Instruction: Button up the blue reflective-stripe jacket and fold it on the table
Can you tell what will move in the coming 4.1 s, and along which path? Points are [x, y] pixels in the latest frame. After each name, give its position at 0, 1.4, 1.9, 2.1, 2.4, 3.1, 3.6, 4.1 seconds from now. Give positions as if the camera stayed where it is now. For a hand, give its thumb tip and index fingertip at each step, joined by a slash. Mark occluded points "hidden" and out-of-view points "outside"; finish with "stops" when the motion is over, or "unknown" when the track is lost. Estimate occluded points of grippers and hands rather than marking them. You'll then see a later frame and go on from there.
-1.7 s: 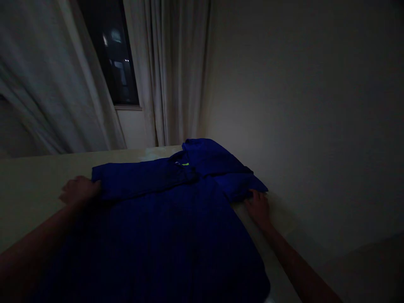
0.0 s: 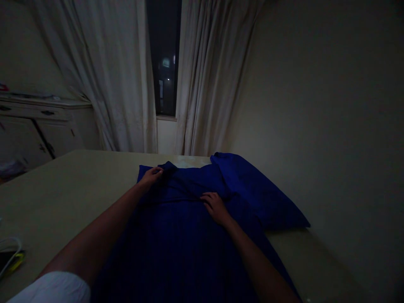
blue jacket with reflective stripes: [189, 231] [181, 245] [183, 235] [179, 227] [180, 212] [180, 219] [182, 242] [167, 210]
left hand: [166, 170]/[162, 171] [145, 189]/[136, 186] unknown
right hand: [205, 202]/[199, 198] [217, 190]/[218, 186] [220, 187]/[226, 186] [218, 185]/[221, 184] [217, 166]/[222, 164] [256, 242]/[258, 227] [324, 248]/[309, 234] [228, 197]/[236, 191]

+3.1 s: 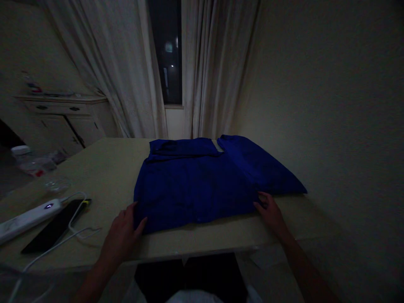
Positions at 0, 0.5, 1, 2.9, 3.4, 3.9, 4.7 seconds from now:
blue jacket with reflective stripes: [193, 183] [195, 196] [181, 178] [270, 142] [252, 160] stops
folded blue work trousers: [262, 167] [262, 167] [262, 167] [262, 167] [262, 167] [267, 170] [274, 176]
right hand: [254, 200]/[257, 191] [304, 193]/[295, 187] [232, 169]/[239, 165] [243, 126]/[251, 123] [244, 154]/[249, 148] [268, 178]/[272, 166] [251, 185]/[250, 178]

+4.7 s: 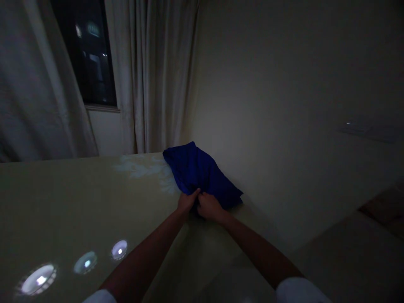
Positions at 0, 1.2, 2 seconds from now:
blue jacket with reflective stripes: [199, 174] [67, 175] [17, 178]
folded blue work trousers: [218, 194] [45, 207] outside
left hand: [198, 191]/[194, 193] [12, 217]/[35, 196] [44, 215]/[39, 205]
right hand: [199, 205]/[198, 196] [112, 184]/[127, 172] [109, 161]/[113, 161]

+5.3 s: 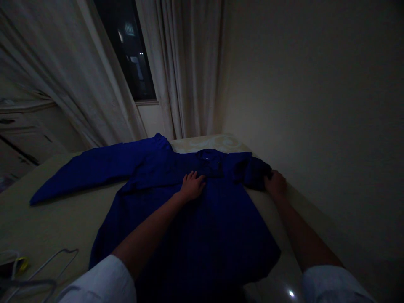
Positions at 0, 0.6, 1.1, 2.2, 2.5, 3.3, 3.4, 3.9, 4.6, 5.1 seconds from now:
blue jacket with reflective stripes: [199, 215] [189, 214] [190, 211] [179, 207] [181, 209] [182, 210] [182, 210] [181, 209] [179, 212] [181, 210]
left hand: [202, 183]/[203, 176] [97, 155]/[89, 149] [141, 183]/[135, 173] [138, 181]/[127, 174] [138, 181]/[128, 174] [141, 183]/[137, 174] [141, 183]/[137, 174] [142, 183]/[137, 175] [141, 183]/[136, 175] [173, 178]/[175, 167]
right hand: [265, 175]/[269, 172] [255, 173]/[259, 163] [290, 151]/[298, 142] [179, 144]/[181, 140] [182, 154]/[184, 150] [185, 160]/[186, 160] [186, 160]/[186, 160] [191, 159]/[188, 156] [186, 161]/[186, 161] [184, 161]/[184, 161]

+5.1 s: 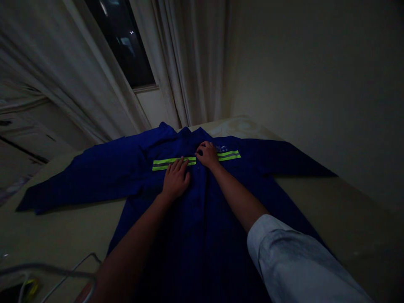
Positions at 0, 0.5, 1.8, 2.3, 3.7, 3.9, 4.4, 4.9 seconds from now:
blue jacket with reflective stripes: [199, 209] [198, 210] [199, 208] [200, 204] [205, 204] [207, 202] [208, 200] [210, 199]
left hand: [186, 174]/[187, 161] [192, 174]/[191, 162] [193, 173]/[194, 164] [194, 170]/[193, 160] stops

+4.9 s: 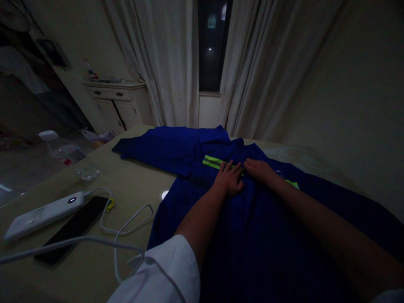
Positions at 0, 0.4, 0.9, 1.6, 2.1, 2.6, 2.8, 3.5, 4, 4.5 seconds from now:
blue jacket with reflective stripes: [246, 219] [245, 217] [242, 216] [239, 221] [244, 221] [249, 239] [248, 252] [251, 247] [253, 250] [250, 247]
left hand: [243, 182]/[244, 169] [242, 181]/[244, 170] [242, 177]/[244, 170] [241, 176]/[244, 169] [244, 177]/[244, 169] [265, 230]/[266, 212] [272, 263]/[264, 231] [272, 240]/[267, 219] stops
right hand: [247, 168]/[245, 168] [248, 167]/[247, 168] [249, 167]/[246, 168] [246, 178]/[245, 178] outside outside outside outside outside outside

